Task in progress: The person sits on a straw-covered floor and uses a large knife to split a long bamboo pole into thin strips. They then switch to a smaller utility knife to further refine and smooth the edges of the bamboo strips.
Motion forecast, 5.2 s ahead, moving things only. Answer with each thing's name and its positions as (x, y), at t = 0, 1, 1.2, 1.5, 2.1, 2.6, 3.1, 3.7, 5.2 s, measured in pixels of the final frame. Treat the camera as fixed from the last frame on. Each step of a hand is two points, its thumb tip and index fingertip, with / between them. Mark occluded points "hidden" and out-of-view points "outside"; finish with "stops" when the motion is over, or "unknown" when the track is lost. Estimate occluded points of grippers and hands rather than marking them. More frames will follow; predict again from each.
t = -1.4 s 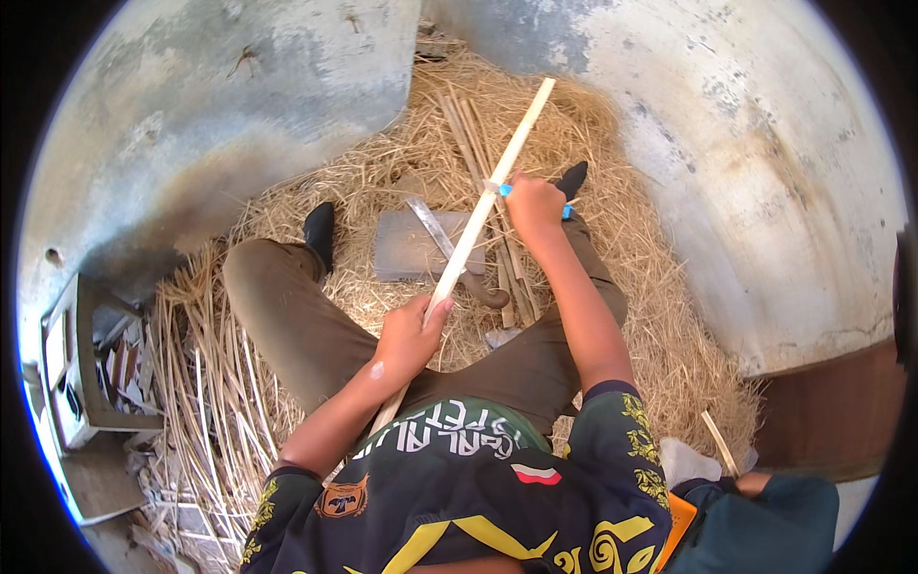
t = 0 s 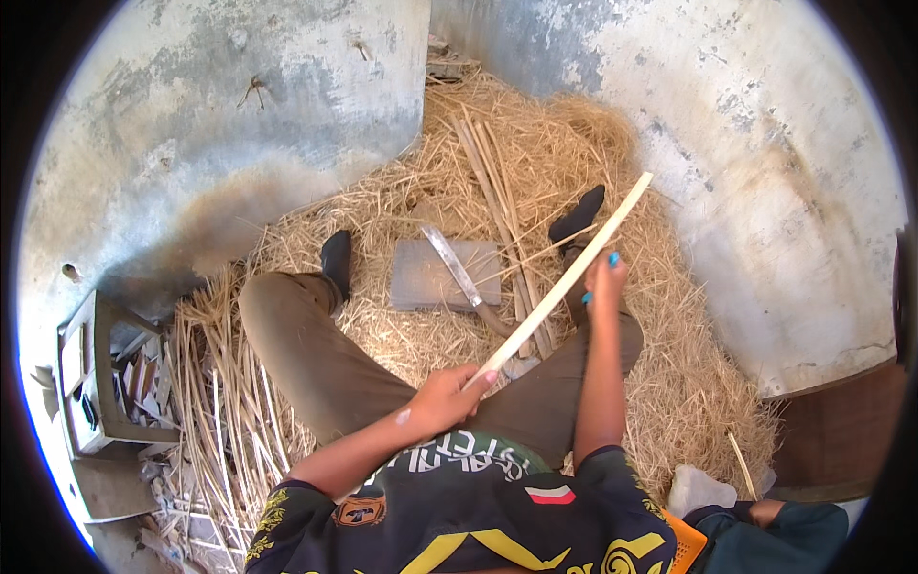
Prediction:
long flat bamboo strip: (514, 344) (482, 367) (484, 366) (477, 351) (494, 316) (494, 324) (480, 328) (480, 319) (500, 317)
blue utility knife: (604, 273) (579, 266) (583, 262) (551, 279) (573, 253) (579, 238) (523, 296) (551, 238) (572, 251)
left hand: (497, 377)/(484, 396) (464, 399)/(452, 389) (469, 401)/(456, 392) (473, 377)/(454, 381) (466, 358)/(458, 379) (468, 361)/(460, 382) (464, 356)/(458, 379) (460, 355)/(454, 374) (470, 371)/(460, 384)
right hand: (608, 249)/(601, 264) (568, 258)/(571, 267) (578, 251)/(578, 264) (543, 269)/(547, 279) (568, 235)/(570, 250) (573, 225)/(572, 241) (508, 289)/(515, 290) (541, 221)/(543, 238) (567, 230)/(570, 250)

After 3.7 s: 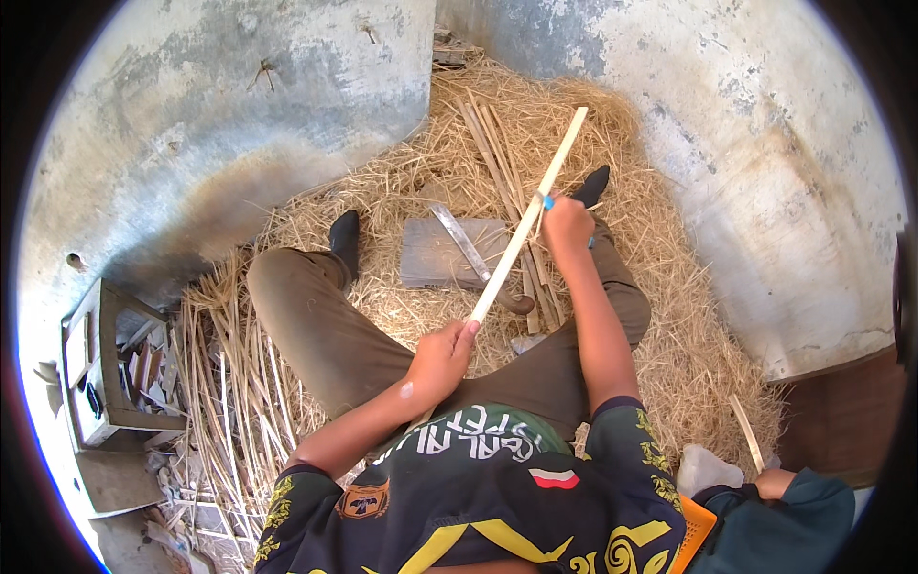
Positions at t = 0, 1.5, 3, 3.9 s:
long flat bamboo strip: (492, 290) (513, 286) (503, 308) (507, 282)
blue utility knife: (559, 212) (581, 224) (600, 230) (587, 221)
right hand: (549, 196)/(552, 213) (575, 203)/(579, 223) (591, 198)/(592, 199) (583, 208)/(586, 202)

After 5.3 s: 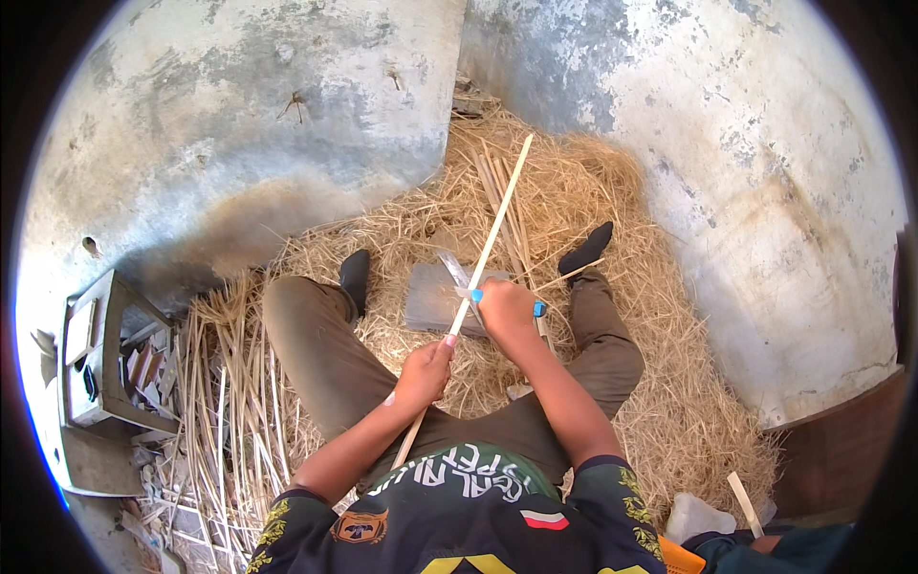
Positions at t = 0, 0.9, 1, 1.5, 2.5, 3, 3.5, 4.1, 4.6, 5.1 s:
long flat bamboo strip: (465, 306) (506, 313) (506, 312) (507, 314) (512, 332) (502, 336) (501, 342) (493, 340) (481, 338) (479, 347)
blue utility knife: (496, 300) (570, 255) (575, 250) (556, 292) (583, 273) (588, 241) (585, 289) (572, 273) (558, 283) (480, 346)
left hand: (451, 339)/(452, 365) (479, 365)/(472, 391) (480, 365)/(472, 392) (475, 367)/(473, 394) (479, 377)/(475, 403) (475, 370)/(471, 394) (478, 378)/(469, 393) (473, 374)/(462, 388) (473, 373)/(461, 353) (469, 350)/(461, 330)
right hand: (491, 289)/(495, 293) (563, 250)/(566, 259) (567, 246)/(572, 256) (542, 287)/(552, 290) (577, 269)/(578, 273) (582, 238)/(585, 244) (577, 264)/(573, 271) (570, 255)/(566, 250) (556, 270)/(547, 270) (477, 349)/(467, 347)

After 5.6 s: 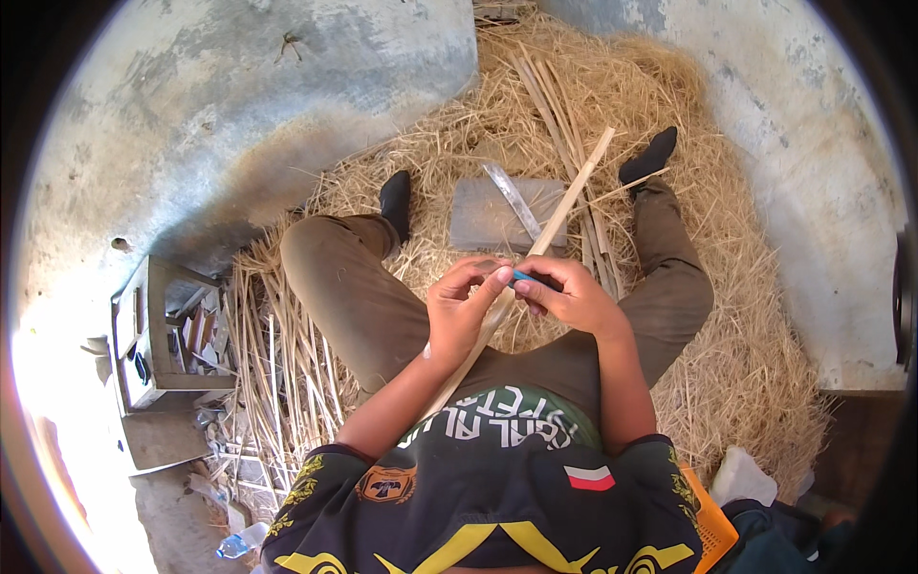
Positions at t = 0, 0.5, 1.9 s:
blue utility knife: (525, 281) (533, 284) (597, 240)
left hand: (503, 277)/(504, 270) (455, 255)/(467, 249) (531, 308)/(509, 282)
right hand: (517, 286)/(510, 285) (527, 281)/(515, 280) (574, 243)/(572, 248)

